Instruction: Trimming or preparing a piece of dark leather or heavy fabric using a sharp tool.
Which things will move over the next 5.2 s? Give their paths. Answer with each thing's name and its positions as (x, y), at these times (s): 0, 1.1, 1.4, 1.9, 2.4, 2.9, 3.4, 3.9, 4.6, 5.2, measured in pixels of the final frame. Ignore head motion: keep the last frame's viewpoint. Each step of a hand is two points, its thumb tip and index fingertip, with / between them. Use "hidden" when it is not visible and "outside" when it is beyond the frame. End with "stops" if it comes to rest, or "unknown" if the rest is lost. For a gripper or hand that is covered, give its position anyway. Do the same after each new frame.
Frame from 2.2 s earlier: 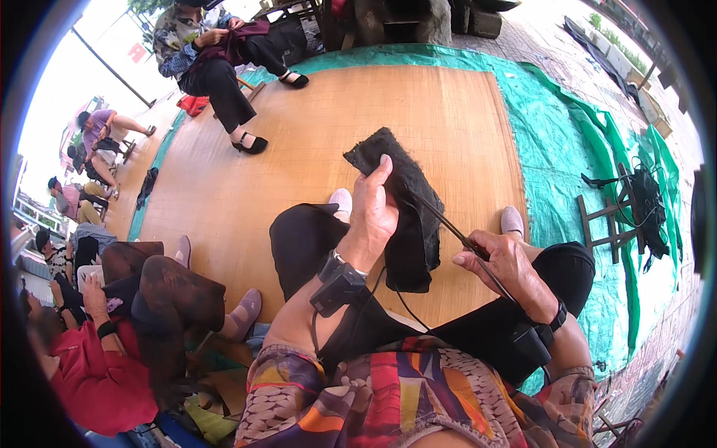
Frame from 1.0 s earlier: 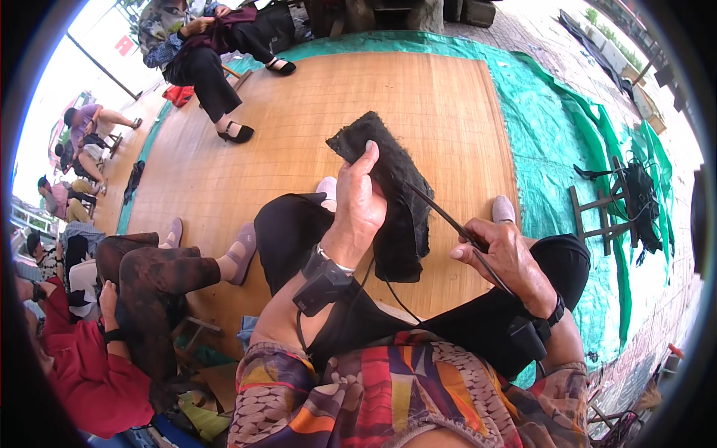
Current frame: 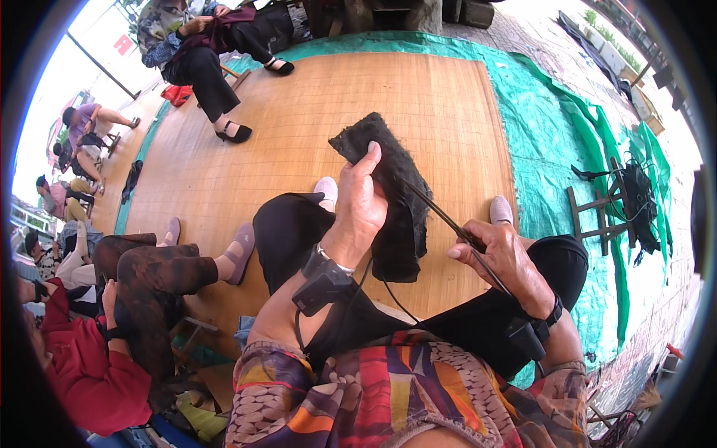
large dark metal scissors: (460, 233) (467, 229) (459, 232) (466, 228) (464, 229) (471, 228) (473, 216) (456, 223) (492, 202) (485, 202)
left hand: (373, 143)/(381, 142) (373, 145)/(379, 144) (381, 146)/(386, 143) (373, 145)/(379, 143) (378, 145)/(384, 142) (373, 142)/(379, 140) (374, 144)/(379, 140) (387, 147)/(390, 145) (382, 145)/(384, 143) (382, 144)/(386, 143)
right hand: (450, 254)/(471, 246) (454, 252)/(473, 241) (446, 252)/(468, 241) (452, 250)/(475, 239) (450, 249)/(473, 240) (460, 248)/(477, 240) (471, 224)/(473, 240) (450, 229)/(462, 252) (496, 200)/(483, 229) (482, 205)/(470, 230)

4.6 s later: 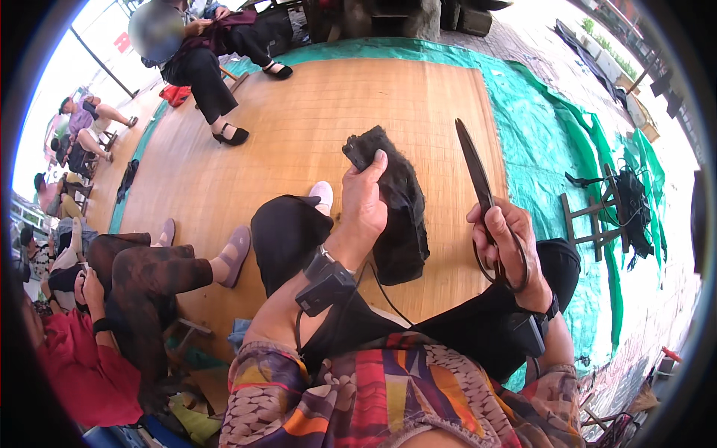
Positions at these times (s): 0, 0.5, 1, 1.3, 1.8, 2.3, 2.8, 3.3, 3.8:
large dark metal scissors: (487, 206) (481, 206) (455, 219) (463, 218) (479, 207) (454, 221) (449, 224) (453, 225) (463, 216)
left hand: (382, 151)/(383, 149) (382, 150)/(386, 149) (389, 151)/(393, 150) (381, 150)/(385, 147) (378, 149)/(383, 148) (384, 148)/(387, 146) (390, 151)/(392, 151) (395, 152)/(396, 150) (400, 159)/(399, 154)
right hand: (492, 204)/(478, 231) (478, 209)/(467, 233) (458, 220)/(456, 242) (463, 219)/(461, 242) (475, 212)/(468, 232) (455, 226)/(452, 241) (449, 227)/(457, 249) (449, 228)/(460, 253) (463, 217)/(463, 239)

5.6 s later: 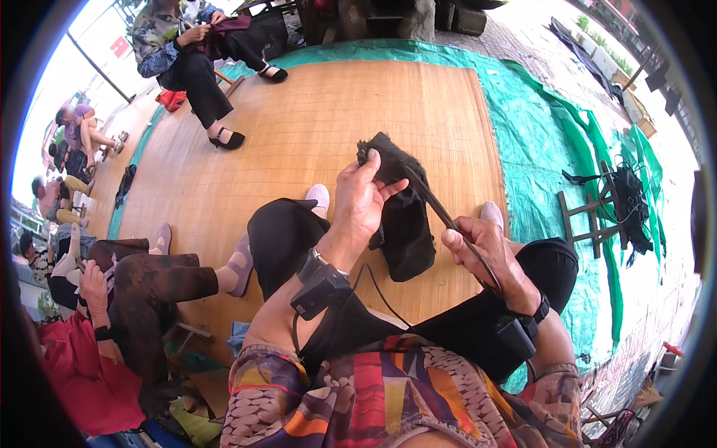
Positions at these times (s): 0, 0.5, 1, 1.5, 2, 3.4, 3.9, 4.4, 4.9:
large dark metal scissors: (451, 226) (457, 223) (470, 216) (457, 226) (451, 228) (460, 223) (453, 226) stops
right hand: (443, 232)/(455, 247) (449, 230)/(456, 238) (458, 227)/(460, 235) (443, 235)/(454, 240) (438, 237)/(454, 241) (450, 229)/(454, 239) (440, 234)/(455, 243) stops

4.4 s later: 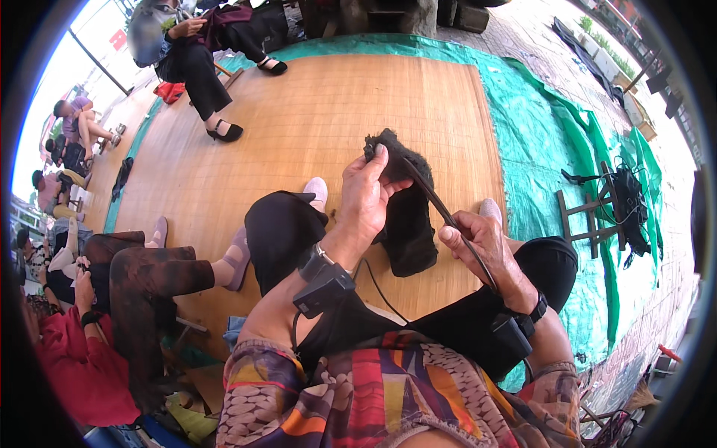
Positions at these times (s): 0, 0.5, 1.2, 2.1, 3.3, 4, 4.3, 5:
left hand: (381, 146)/(390, 150) (382, 146)/(390, 150) (378, 143)/(389, 148) (404, 152)/(407, 158) (398, 146)/(402, 149) (387, 148)/(389, 147) (387, 151)/(389, 151) (381, 147)/(384, 146)
right hand: (441, 230)/(453, 239) (442, 231)/(452, 238) (448, 224)/(459, 235) (444, 226)/(461, 241) (459, 214)/(459, 233) (451, 222)/(452, 239) (459, 216)/(456, 233) (455, 221)/(451, 233)

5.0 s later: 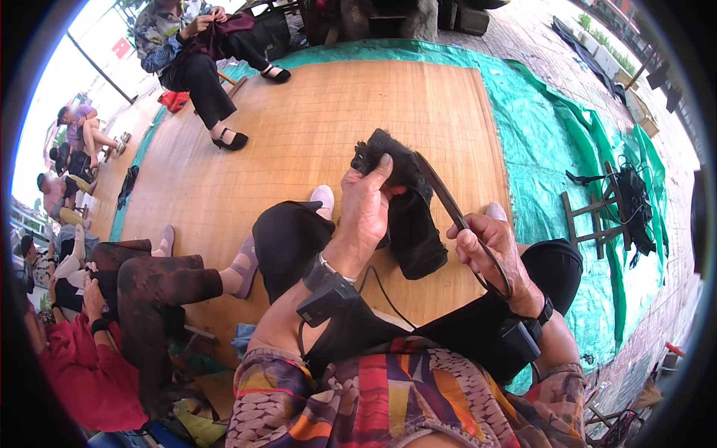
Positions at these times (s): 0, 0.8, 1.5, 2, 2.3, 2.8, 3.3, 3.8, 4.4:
large dark metal scissors: (462, 224) (467, 219) (477, 215) (485, 207) (461, 223) (489, 208) (461, 223) stops
left hand: (387, 156)/(389, 155) (388, 156)/(390, 156) (396, 161)/(398, 158) (400, 164)/(403, 163) (405, 164)/(408, 163) (397, 161)/(400, 161) (404, 165)/(408, 167) (409, 165)/(413, 167) (404, 162)/(408, 163)
right hand: (461, 228)/(457, 240) (463, 228)/(463, 240) (476, 222)/(469, 237) (486, 212)/(471, 234) (461, 226)/(458, 248) (489, 214)/(472, 232) (464, 223)/(461, 241) (455, 230)/(455, 250) (460, 227)/(460, 249)

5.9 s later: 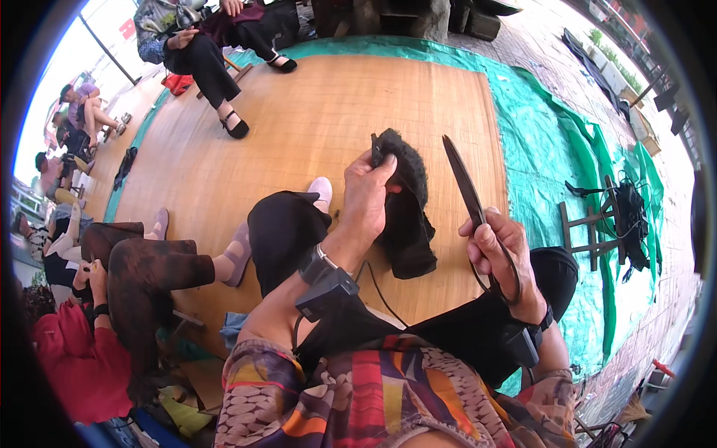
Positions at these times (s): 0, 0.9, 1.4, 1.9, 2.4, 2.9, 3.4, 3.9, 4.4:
large dark metal scissors: (478, 218) (459, 227) (466, 222) (459, 224) (464, 223) (499, 199) (479, 212) (460, 222) (465, 223)
left hand: (395, 154)/(398, 153) (402, 156)/(403, 154) (411, 159)/(415, 151) (405, 157)/(407, 152) (397, 156)/(401, 152) (394, 154)/(396, 148) (399, 154)/(400, 148) (398, 154)/(399, 148) (391, 151)/(392, 146)
right hand: (479, 225)/(467, 242) (460, 231)/(458, 251) (463, 224)/(460, 246) (457, 228)/(459, 251) (466, 222)/(463, 244) (499, 203)/(480, 222) (478, 214)/(465, 235) (460, 224)/(455, 246) (472, 220)/(464, 243)

